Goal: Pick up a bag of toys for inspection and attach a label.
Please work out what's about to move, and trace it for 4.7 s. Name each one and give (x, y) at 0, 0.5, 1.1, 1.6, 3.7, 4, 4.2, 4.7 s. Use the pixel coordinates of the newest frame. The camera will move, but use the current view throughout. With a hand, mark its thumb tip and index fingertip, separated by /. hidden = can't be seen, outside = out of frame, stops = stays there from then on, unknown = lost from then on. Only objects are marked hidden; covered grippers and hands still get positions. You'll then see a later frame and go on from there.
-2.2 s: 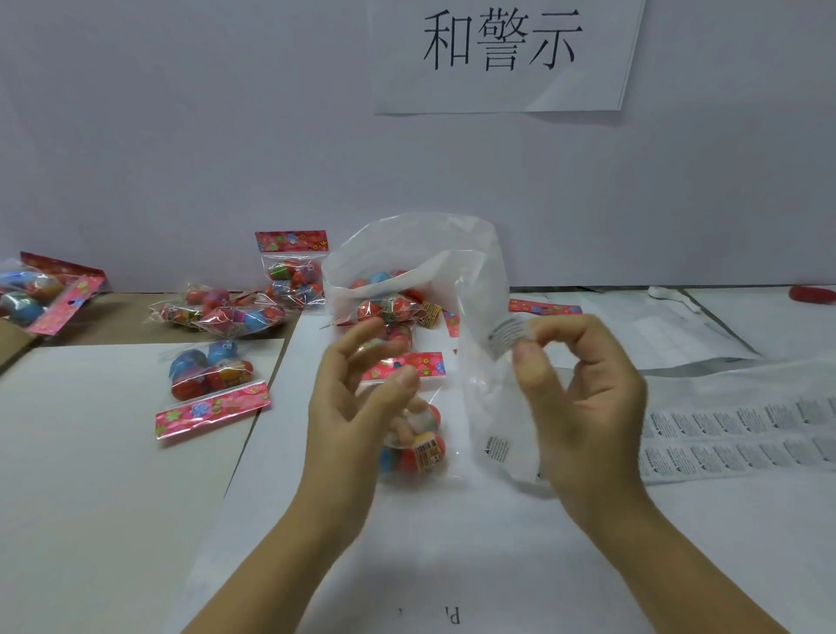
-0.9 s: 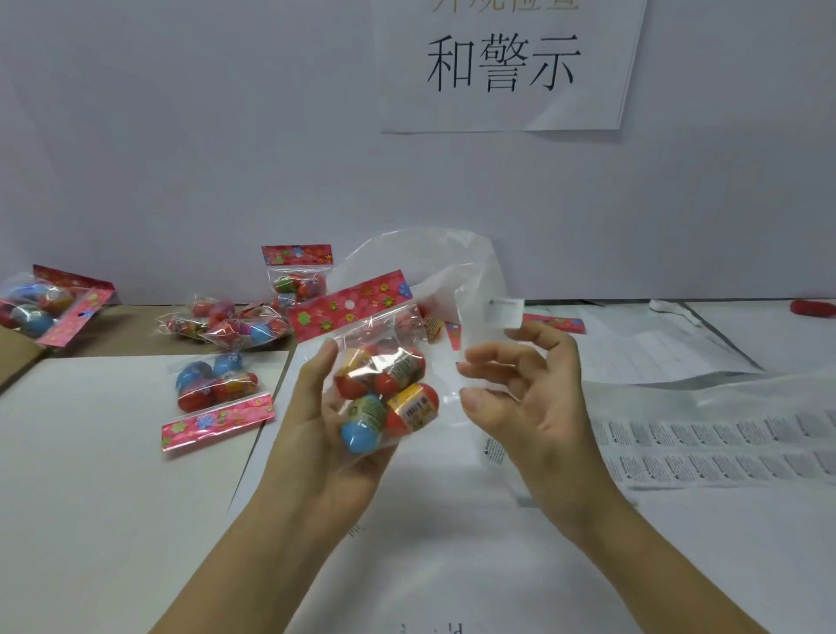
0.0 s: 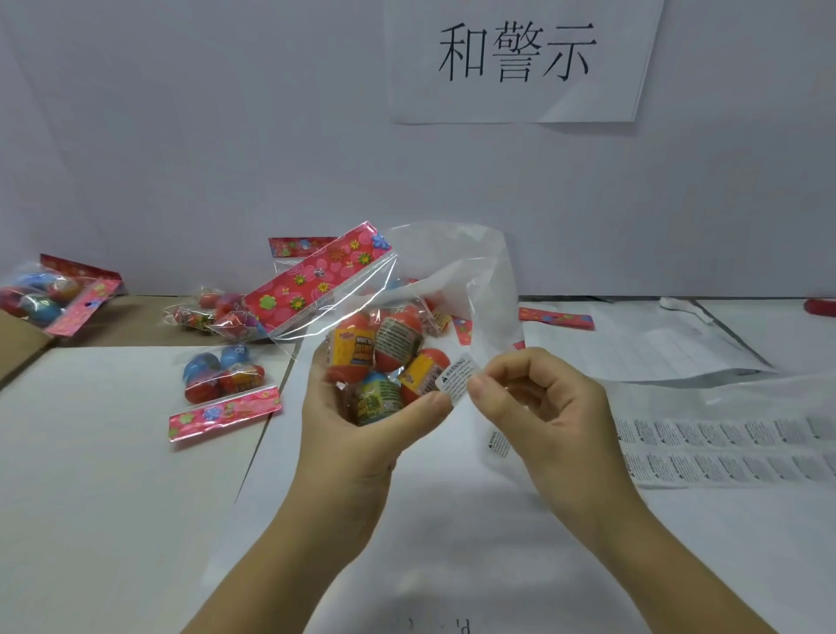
long strip of warning labels: (640, 435) (640, 435) (640, 435) (640, 435) (640, 435) (640, 435) (640, 435) (587, 353)
right hand: (471, 384)/(468, 379) (467, 387)/(467, 380) (467, 388)/(470, 398) (482, 385)/(506, 407) unknown

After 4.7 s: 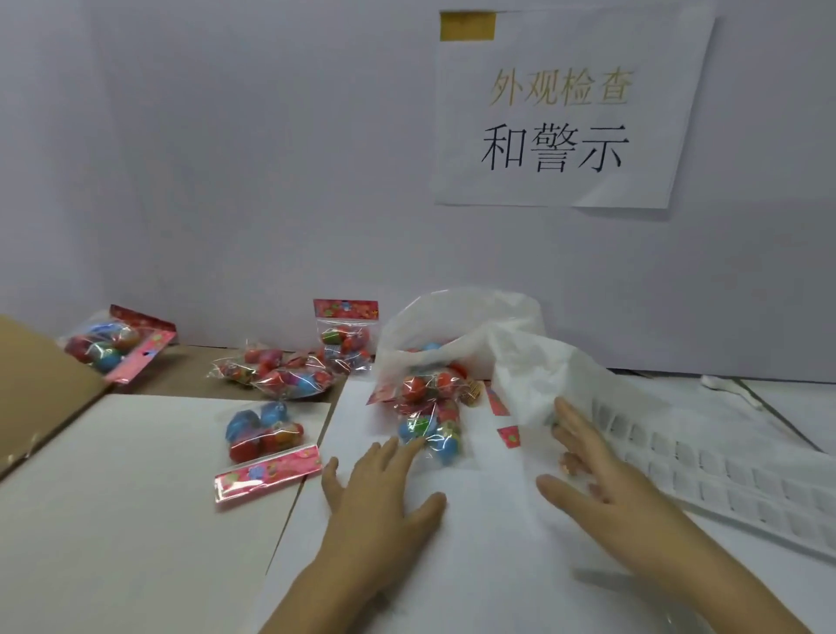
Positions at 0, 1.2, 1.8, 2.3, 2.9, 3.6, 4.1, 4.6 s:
bag of red and blue toy eggs: (428, 413) (436, 428) (403, 441) (538, 447) (541, 442) (480, 440) (491, 471) (497, 461)
long strip of warning labels: (627, 434) (720, 539) stops
left hand: (436, 477)/(425, 425) (408, 421)/(441, 409) (352, 392)/(386, 400) (499, 449)/(493, 441) (456, 449)/(469, 456) (488, 479)/(461, 439) (497, 519)/(454, 433) (490, 476)/(497, 462)
right hand: (532, 475)/(556, 391) (507, 471)/(469, 476) (481, 490)/(445, 531) (586, 418)/(566, 409) (596, 414)/(578, 411) (534, 447)/(541, 430) (519, 514)/(504, 475) (524, 495)/(513, 472)

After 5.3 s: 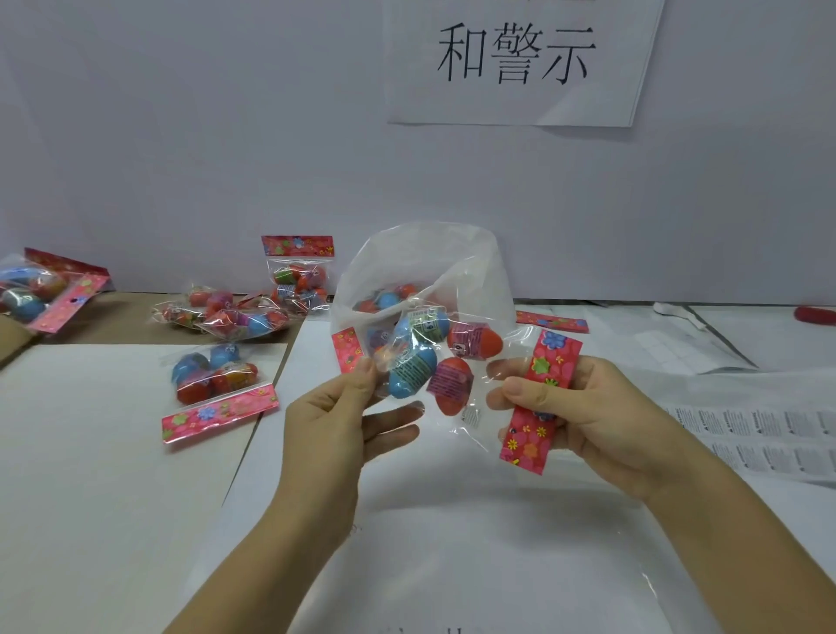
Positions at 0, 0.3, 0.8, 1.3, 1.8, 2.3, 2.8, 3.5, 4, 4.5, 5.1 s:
bag of red and blue toy eggs: (457, 374) (481, 390) (466, 406) (488, 396) (484, 381) (519, 480) (420, 377) (415, 374) (400, 406) (394, 377) (359, 414)
long strip of warning labels: (660, 408) (660, 408) (660, 408) (660, 408) (660, 408) (660, 408) (660, 408) (660, 408) (660, 408) (660, 408) (558, 410)
left hand: (371, 356)/(397, 360) (352, 336)/(394, 355) (374, 352)/(386, 358) (387, 345)/(418, 362) (372, 346)/(426, 383) (489, 490)/(504, 440) (410, 373)/(428, 366) (408, 373)/(416, 352) (374, 347)/(387, 340) (388, 362)/(389, 350) (459, 413)/(431, 467)
right hand: (507, 387)/(487, 371) (524, 393)/(494, 383) (518, 360)/(494, 367) (536, 343)/(511, 358) (540, 388)/(529, 361) (492, 404)/(496, 370) (460, 426)/(449, 367) (471, 428)/(451, 368) (466, 451)/(440, 382) (482, 397)/(474, 358) (540, 337)/(554, 315)

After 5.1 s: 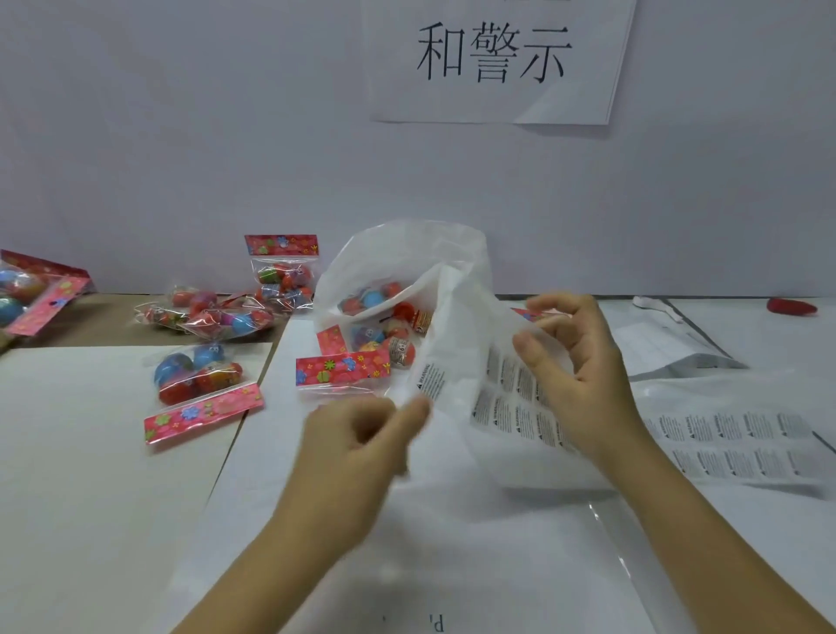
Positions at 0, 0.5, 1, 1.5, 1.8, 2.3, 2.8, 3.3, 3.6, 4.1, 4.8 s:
small white warning label: hidden hidden hidden hidden hidden hidden (453, 384) (460, 377) (456, 380) (417, 354) (436, 373)
long strip of warning labels: (529, 399) (595, 429) (589, 401) (581, 406) (578, 404) (583, 422) (610, 440) (592, 416) stops
left hand: (436, 405)/(412, 459) (423, 394)/(434, 361) (424, 397)/(455, 370) (436, 407)/(451, 375) (430, 401)/(443, 370) (420, 393)/(429, 365) (464, 433)/(482, 439) (430, 396)/(441, 362) (452, 418)/(462, 361) (420, 402)/(412, 349) (424, 398)/(426, 365)
right hand: (516, 330)/(528, 308) (459, 372)/(461, 361) (435, 385)/(453, 379) (455, 384)/(454, 393) (465, 381)/(444, 377) (455, 381)/(450, 385) (467, 374)/(460, 383) (461, 380)/(473, 390) (458, 384)/(451, 389) (434, 393)/(418, 403) (447, 389)/(431, 392)

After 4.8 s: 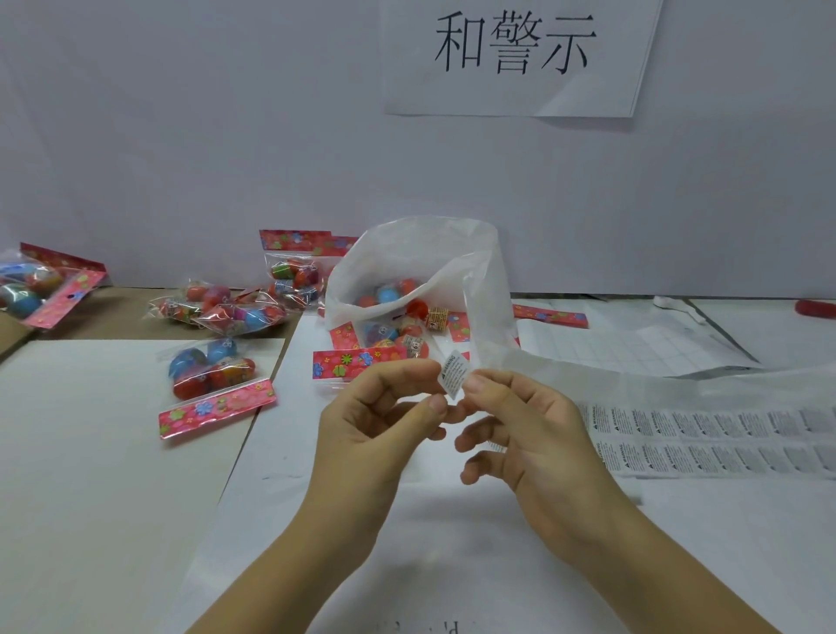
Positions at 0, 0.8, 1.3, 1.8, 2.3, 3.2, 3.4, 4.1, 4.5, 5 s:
bag of red and blue toy eggs: (345, 374) (364, 388) (376, 355) (352, 347) (357, 350) (363, 351) (369, 350) (382, 357) (378, 354) (384, 361)
small white warning label: (455, 374) (438, 352) (543, 288) (433, 388) (448, 386) (451, 387) (456, 392) (462, 401) (450, 397) (446, 409)
left hand: (442, 401)/(445, 366) (381, 376)/(345, 362) (431, 391)/(421, 349) (408, 387)/(389, 337) (433, 405)/(404, 345) (442, 410)/(418, 354) (449, 416)/(415, 348) (450, 418)/(427, 354) (367, 350)/(405, 335) (362, 335)/(393, 328)
right hand: (465, 391)/(448, 393) (400, 454)/(443, 358) (444, 410)/(530, 309) (445, 423)/(439, 394) (464, 397)/(441, 391) (462, 404)/(453, 412) (457, 397)/(464, 422) (474, 377)/(458, 381) (466, 384)/(450, 385) (467, 371)/(463, 385)

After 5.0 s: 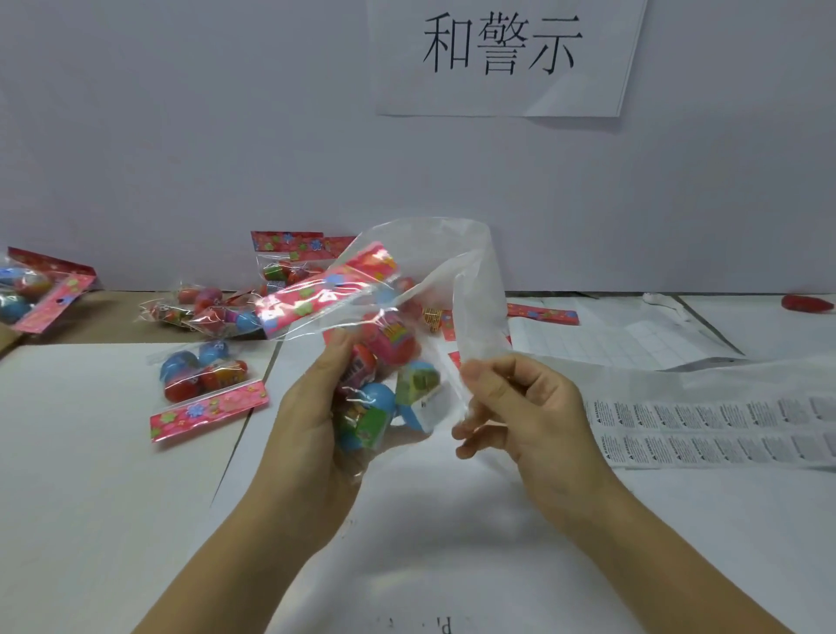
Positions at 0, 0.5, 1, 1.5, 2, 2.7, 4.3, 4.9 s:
bag of red and blue toy eggs: (374, 359) (388, 373) (385, 365) (382, 363) (388, 368) (454, 407) hidden outside
small white warning label: (436, 407) (447, 437) (448, 436) (444, 437) (444, 436) (379, 444) hidden hidden
left hand: (351, 334)/(383, 328) (426, 436)/(413, 350) (448, 425)/(404, 348) (447, 438)/(401, 338) (430, 432)/(393, 331) (397, 423)/(417, 387) unknown
right hand: (455, 368)/(452, 383) (492, 340)/(488, 372) (457, 383)/(457, 402) (448, 384)/(442, 396) (454, 383)/(452, 404) (500, 347)/(492, 337) unknown

